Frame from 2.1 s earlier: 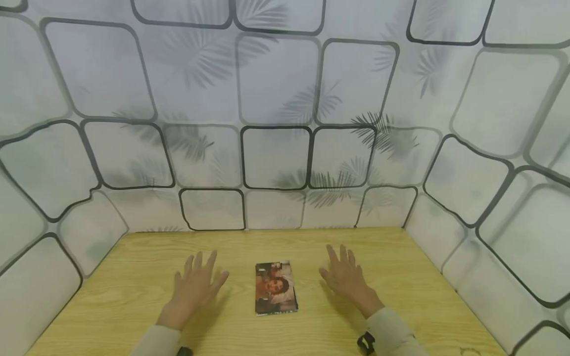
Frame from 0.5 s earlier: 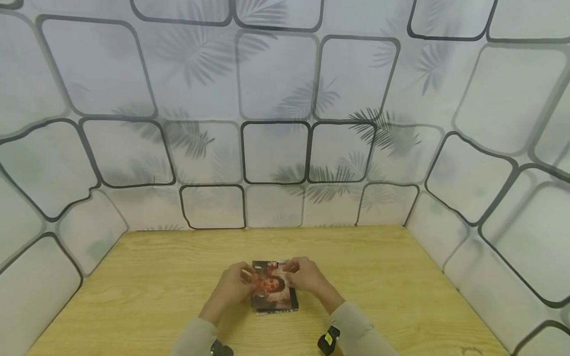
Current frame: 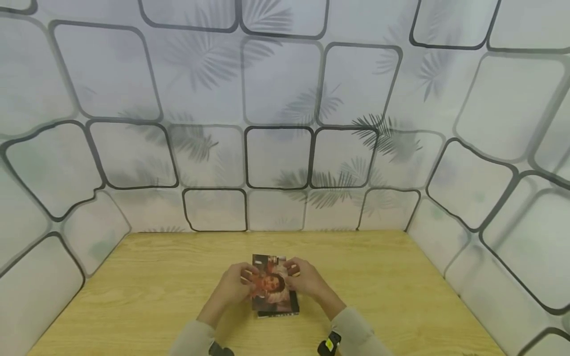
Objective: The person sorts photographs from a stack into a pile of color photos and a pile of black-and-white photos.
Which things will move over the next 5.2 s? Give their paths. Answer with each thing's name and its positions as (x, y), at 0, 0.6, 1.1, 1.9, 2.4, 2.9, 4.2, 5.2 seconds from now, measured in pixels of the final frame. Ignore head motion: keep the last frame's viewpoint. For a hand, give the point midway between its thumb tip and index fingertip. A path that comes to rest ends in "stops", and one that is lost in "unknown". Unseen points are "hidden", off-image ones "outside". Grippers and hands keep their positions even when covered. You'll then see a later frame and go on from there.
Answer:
reddish color portrait photo: (271, 283) (283, 280) (300, 275) (334, 275) (347, 277) (352, 279) stops
left hand: (256, 281) (267, 279) (284, 276) (317, 275) (332, 278) (335, 282) (337, 284) (313, 274)
right hand: (284, 272) (297, 269) (312, 265) (347, 266) (360, 269) (364, 271) (362, 272) (340, 263)

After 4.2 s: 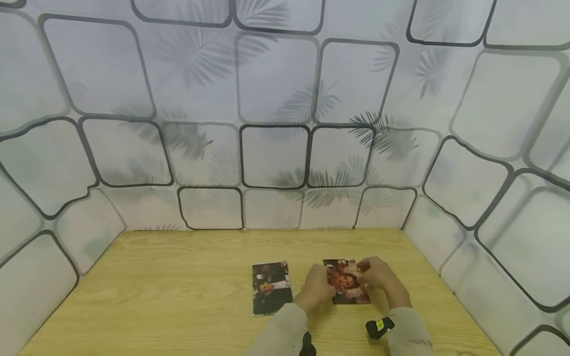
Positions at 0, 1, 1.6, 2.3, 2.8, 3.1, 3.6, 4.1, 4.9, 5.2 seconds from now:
dark color photo of a man in a suit: (273, 288) (273, 288) (273, 288) (272, 290) (271, 289) (270, 288) (271, 286) (270, 282) (281, 284) (286, 284)
left hand: (331, 284) (307, 274) (262, 273) (253, 277) (253, 277) (254, 277) (255, 276) (254, 273) (266, 278) (271, 278)
right hand: (358, 272) (335, 264) (304, 275) (288, 276) (283, 278) (283, 279) (284, 278) (284, 276) (296, 275) (300, 276)

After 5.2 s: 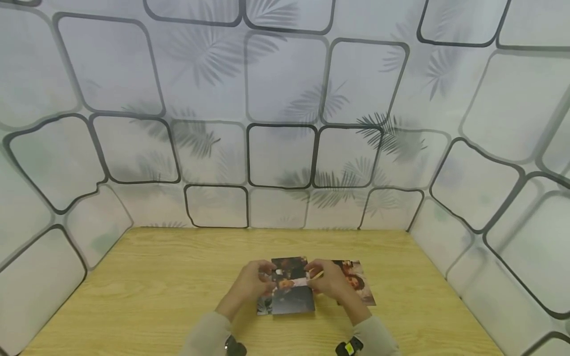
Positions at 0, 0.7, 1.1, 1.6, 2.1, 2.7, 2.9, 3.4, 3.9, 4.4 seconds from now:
dark color photo of a man in a suit: (292, 285) (313, 277) (329, 273) (344, 273) (348, 277) (351, 279) stops
left hand: (276, 278) (297, 274) (313, 271) (327, 271) (328, 274) (332, 277) stops
right hand: (305, 277) (326, 268) (342, 265) (357, 266) (362, 269) (364, 271) stops

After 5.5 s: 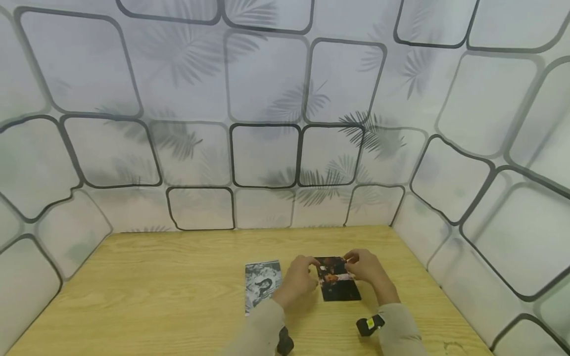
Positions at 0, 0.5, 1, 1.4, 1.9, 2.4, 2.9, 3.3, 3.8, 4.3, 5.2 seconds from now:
light black-and-white photo of a dark-haired person: (265, 287) (265, 287) (265, 287) (265, 287) (262, 288) (263, 288) (262, 286) (260, 284) (257, 283) (249, 284) (223, 287)
left hand: (317, 274) (286, 275) (258, 275) (249, 278) (246, 279) (248, 276) (246, 276) (247, 274) (245, 274) (238, 274) (211, 278)
right hand: (345, 263) (311, 267) (290, 275) (280, 276) (277, 280) (277, 280) (280, 277) (278, 277) (274, 276) (266, 278) (242, 282)

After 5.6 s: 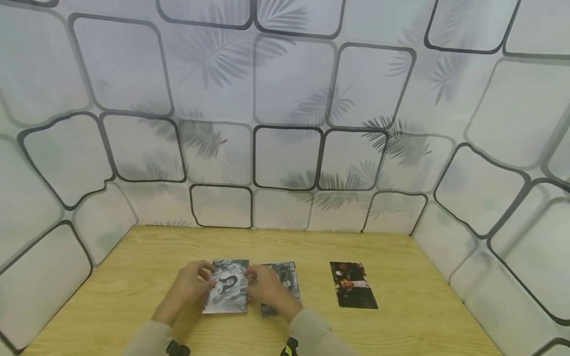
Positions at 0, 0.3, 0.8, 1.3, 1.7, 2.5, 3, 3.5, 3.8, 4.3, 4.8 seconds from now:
light black-and-white photo of a dark-haired person: (227, 286) (220, 285) (209, 287) (200, 286) (195, 284) stops
left hand: (214, 277) (207, 277) (195, 281) (186, 280) (179, 277) (197, 271) (230, 272) (248, 275) (252, 276) (254, 277) (256, 278)
right hand: (245, 283) (237, 282) (228, 283) (219, 283) (214, 281) (222, 275) (251, 270) (270, 271) (279, 271) (286, 271) (292, 269)

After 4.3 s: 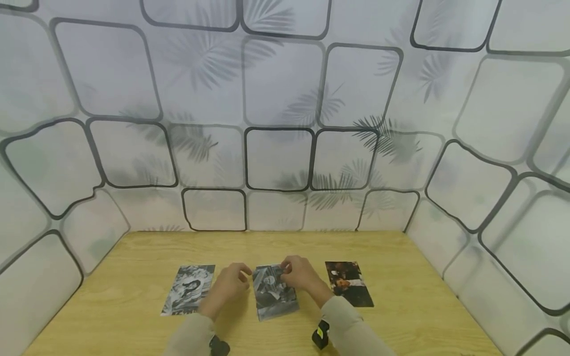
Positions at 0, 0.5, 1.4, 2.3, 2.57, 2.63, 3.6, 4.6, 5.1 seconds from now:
gray black-and-white photo of two people: (275, 292) (275, 292) (269, 288) (260, 277) (254, 277) (252, 277) (232, 281) (213, 284) (206, 285)
left hand: (249, 280) (251, 281) (252, 277) (248, 270) (241, 271) (239, 271) (218, 275) (201, 277) (194, 278)
right hand: (281, 273) (288, 271) (284, 268) (276, 269) (270, 271) (269, 271) (249, 275) (232, 279) (227, 281)

